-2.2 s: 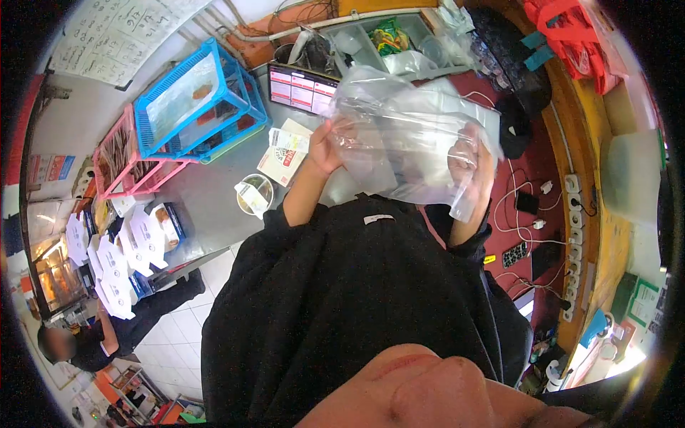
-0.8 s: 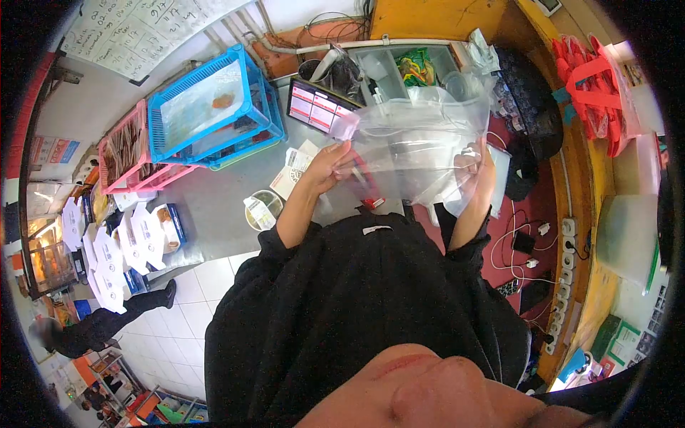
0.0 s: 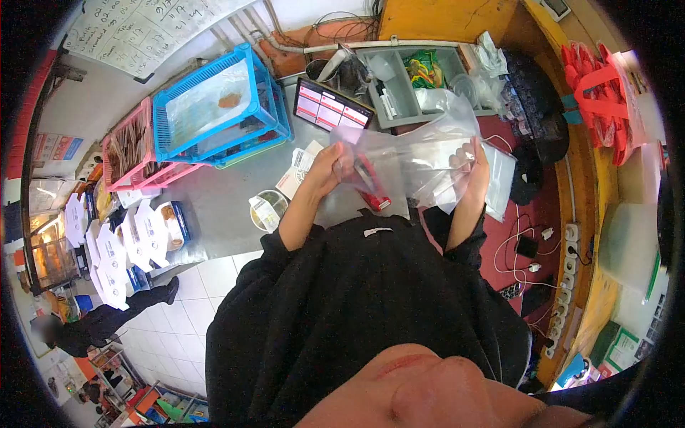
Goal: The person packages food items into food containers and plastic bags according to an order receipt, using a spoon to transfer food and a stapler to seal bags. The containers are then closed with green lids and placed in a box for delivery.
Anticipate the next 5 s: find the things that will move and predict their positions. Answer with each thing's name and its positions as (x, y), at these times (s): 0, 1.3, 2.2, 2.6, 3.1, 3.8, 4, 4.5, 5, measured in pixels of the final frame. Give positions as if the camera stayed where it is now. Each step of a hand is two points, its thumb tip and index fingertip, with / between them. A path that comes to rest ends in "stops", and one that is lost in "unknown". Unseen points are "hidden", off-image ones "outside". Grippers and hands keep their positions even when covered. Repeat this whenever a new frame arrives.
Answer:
clear plastic bag: (409, 158) (353, 148) (370, 163) (363, 177) (354, 169) (374, 170) (370, 169) (356, 152) (351, 155)
left hand: (346, 141)/(351, 147) (356, 158)/(362, 151) (364, 158)/(369, 154) (347, 166)/(358, 166) (368, 169)/(372, 168) (377, 176)/(379, 176) (345, 165)/(335, 166) (361, 171)/(353, 173) (357, 168)/(354, 159)
right hand: (477, 139)/(471, 138) (362, 181)/(368, 169) (365, 179)/(374, 178) (385, 172)/(392, 171) (354, 189)/(360, 178) (376, 189)/(382, 188) (403, 171)/(414, 177) (366, 171)/(376, 170) (351, 173)/(354, 159)

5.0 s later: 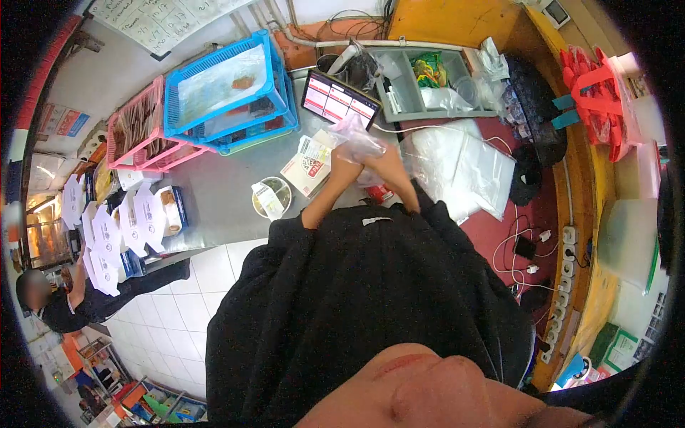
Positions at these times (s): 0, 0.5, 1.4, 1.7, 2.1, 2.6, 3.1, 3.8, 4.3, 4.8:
clear plastic bag: (359, 141) (355, 133) (350, 245) (341, 256) (324, 221) (325, 215) (348, 209) (353, 209) (338, 207) (322, 216)
red and white food box with receipt: (308, 166) (308, 166) (308, 166) (308, 166) (308, 166) (308, 166) (308, 166) (308, 166) (308, 166) (283, 170)
left hand: (364, 154)/(361, 146) (293, 112)/(289, 109) (325, 271)/(318, 256) (305, 273)/(304, 251) (293, 229)/(297, 208) (303, 237)/(289, 211) (326, 233)/(307, 205) (333, 231)/(312, 202) (334, 234)/(301, 199) (317, 250)/(284, 210)
right hand: (359, 158)/(361, 145) (417, 174)/(426, 147) (383, 246)/(375, 210) (372, 254)/(363, 237) (346, 217)/(347, 193) (368, 209)/(355, 207) (442, 84)/(440, 80) (456, 73)/(455, 68) (346, 218)/(342, 217) (305, 184)/(269, 156)

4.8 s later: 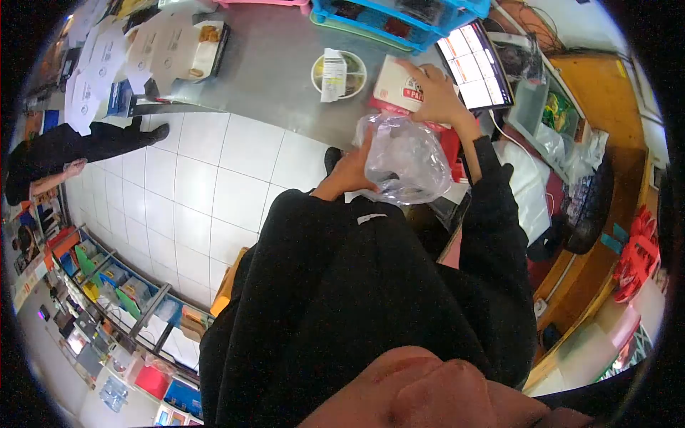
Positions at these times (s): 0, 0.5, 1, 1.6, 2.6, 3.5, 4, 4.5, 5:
clear plastic bag: (407, 160) (398, 163) (397, 137) (416, 144) (370, 162) (432, 176) (414, 158) (419, 177) (547, 387)
red and white food box with receipt: (409, 88) (322, 69) (322, 69) (322, 69) (318, 69) (413, 166) (406, 149) (409, 153) (554, 331)
red and white food box: (423, 107) (423, 107) (462, 101) (416, 143) (385, 141) hidden hidden hidden (489, 210)
left hand: (376, 190)/(368, 126) (378, 187)/(372, 128) (369, 158)/(361, 104) (429, 190)/(454, 162) (357, 193)/(349, 128) (368, 175)/(390, 149) (461, 203)/(487, 159) (358, 158)/(358, 142) (477, 312)/(537, 274)
right hand: (414, 117)/(400, 62) (369, 86)/(370, 33) (435, 134)/(458, 91) (418, 156)/(422, 125) (325, 90)/(297, 49) (506, 173)/(501, 159) (416, 168)/(424, 151) (421, 175)/(423, 166) unknown

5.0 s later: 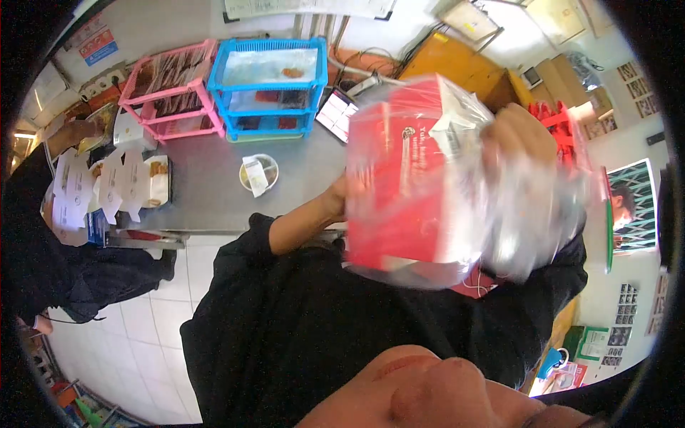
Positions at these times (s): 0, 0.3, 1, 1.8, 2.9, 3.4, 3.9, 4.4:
clear plastic bag: (449, 187) (419, 120) (332, 185) (338, 185) (336, 184) (331, 185) stops
red and white food box with receipt: (433, 177) (411, 130) (325, 195) (330, 193) (329, 190) (324, 190) stops
left hand: (369, 198)/(390, 163) (344, 197)/(362, 195) (332, 188)/(328, 182) (333, 190)/(332, 180) (331, 183)/(333, 175) stops
right hand: (464, 149)/(479, 129) (441, 109)/(443, 91) (335, 176)/(333, 173) (390, 116)/(391, 117) (409, 109)/(410, 101) (339, 171)/(342, 152) (342, 175)/(344, 170) (339, 185)/(342, 181)

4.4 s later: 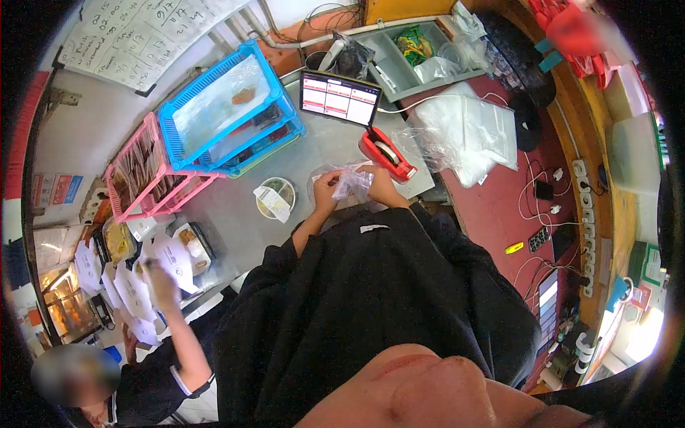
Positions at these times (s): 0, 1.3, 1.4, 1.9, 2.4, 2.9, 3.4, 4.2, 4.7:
clear plastic bag: (349, 187) (352, 185) (351, 184) (353, 182) (352, 180) (351, 181) (352, 178) (353, 196) (354, 170)
red and white food box with receipt: (345, 195) (345, 188) (344, 188) (345, 188) (344, 187) (343, 186) (344, 186) (344, 180) (344, 175)
left hand: (345, 180)/(345, 174) (346, 183)/(345, 174) (346, 183)/(345, 174) (348, 180)/(345, 173) (350, 184)/(344, 174) (345, 179)/(345, 173) (345, 179)/(342, 174) (346, 193)/(353, 188) (294, 155)/(304, 156)
right hand: (356, 184)/(356, 177) (350, 187)/(347, 173) (350, 185)/(347, 171) (351, 179)/(353, 173) (352, 178)/(359, 175) (350, 179)/(352, 171) (349, 174)/(354, 166) (353, 186)/(348, 179) (363, 161)/(369, 152)

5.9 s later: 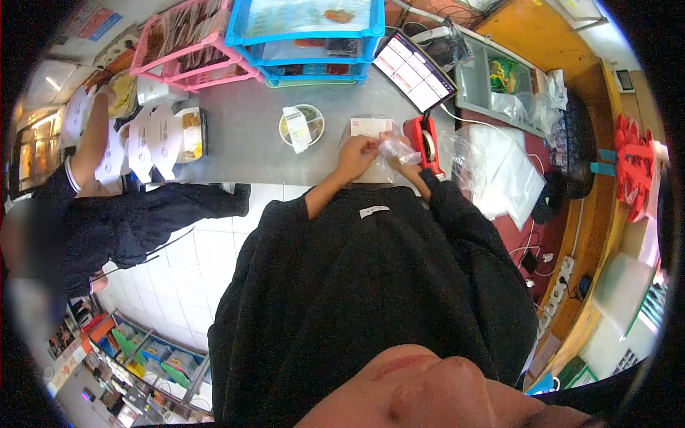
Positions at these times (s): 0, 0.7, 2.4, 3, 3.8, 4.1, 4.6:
red and white food box with receipt: (371, 141) (373, 146) (372, 165) (373, 140) (378, 141) (376, 140) (379, 151)
right hand: (380, 137)/(381, 146) (413, 138)/(411, 136) (386, 157)/(387, 150) (391, 151)/(387, 151) (388, 151)/(390, 152) (396, 147)/(396, 146) (400, 171)/(401, 170)

